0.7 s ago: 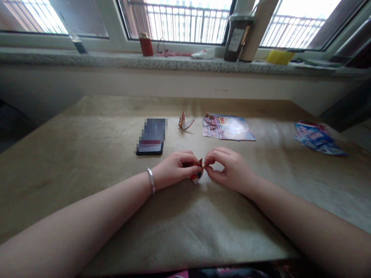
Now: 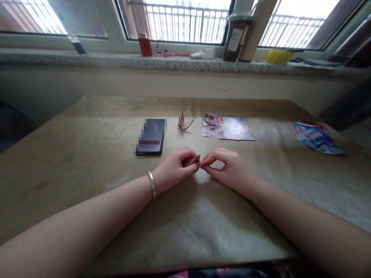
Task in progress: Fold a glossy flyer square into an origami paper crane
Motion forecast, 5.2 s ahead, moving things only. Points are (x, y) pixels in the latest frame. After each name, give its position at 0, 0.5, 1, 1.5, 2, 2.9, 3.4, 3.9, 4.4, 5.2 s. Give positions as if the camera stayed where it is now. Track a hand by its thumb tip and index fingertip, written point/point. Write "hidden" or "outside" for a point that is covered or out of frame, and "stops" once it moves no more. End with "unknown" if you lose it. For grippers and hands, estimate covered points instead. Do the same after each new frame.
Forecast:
red patterned folded paper crane: (196, 162) (195, 162) (196, 161) (197, 161) (198, 163) (201, 157) (200, 160) (202, 163) (202, 164) (201, 155)
left hand: (199, 166)/(197, 168) (201, 164)/(198, 166) (202, 162)/(198, 165) (203, 161)/(199, 162) (203, 164)/(201, 156) (201, 162)/(202, 159) (201, 163)/(201, 161) (201, 164)/(200, 159) stops
right hand: (204, 165)/(205, 169) (203, 167)/(206, 169) (201, 167)/(204, 167) (200, 169)/(202, 166) (197, 172)/(199, 167) (203, 163)/(202, 162) (203, 166)/(202, 167) (207, 159)/(205, 164) (206, 163)/(206, 162) (207, 160)/(204, 161)

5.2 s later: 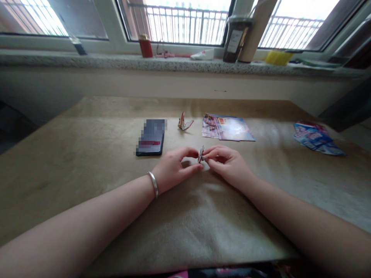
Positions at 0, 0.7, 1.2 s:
left hand: (202, 166)/(201, 158) (201, 158)/(201, 158) (198, 157)/(197, 158)

